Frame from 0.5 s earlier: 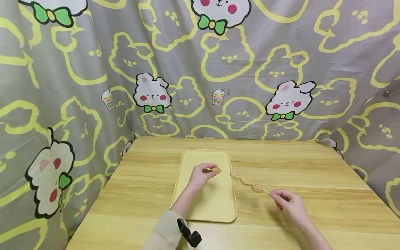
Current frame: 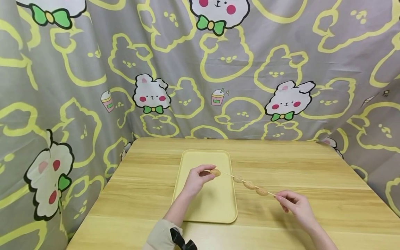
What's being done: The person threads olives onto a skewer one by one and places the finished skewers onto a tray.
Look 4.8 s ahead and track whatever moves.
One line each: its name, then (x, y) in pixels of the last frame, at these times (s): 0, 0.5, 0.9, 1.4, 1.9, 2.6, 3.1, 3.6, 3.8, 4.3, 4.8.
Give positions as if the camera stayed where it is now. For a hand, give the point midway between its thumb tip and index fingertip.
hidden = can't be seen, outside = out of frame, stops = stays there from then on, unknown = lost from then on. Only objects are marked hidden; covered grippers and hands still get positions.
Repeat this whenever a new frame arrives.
wooden skewer with olives: (261, 191) (262, 193) (261, 194) (259, 196) (258, 195) (257, 196) (254, 195) (253, 195) (252, 195) (247, 196) (236, 201)
yellow-brown olive: (215, 172) (214, 173) (214, 175) (215, 178) (216, 179) (218, 181) (217, 181) (218, 181) (218, 181) (213, 181) (208, 178)
left hand: (215, 173) (213, 175) (214, 176) (216, 179) (217, 180) (219, 181) (218, 181) (219, 182) (218, 182) (213, 181) (205, 175)
right hand: (278, 200) (280, 201) (279, 202) (277, 202) (276, 202) (274, 201) (272, 201) (271, 201) (269, 202) (265, 203) (251, 214)

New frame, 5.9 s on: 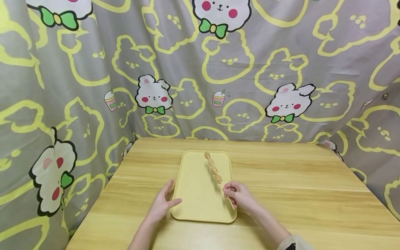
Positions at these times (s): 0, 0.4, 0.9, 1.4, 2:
wooden skewer with olives: (218, 179) (209, 180) (206, 183) stops
right hand: (224, 193) (212, 194) (206, 195) stops

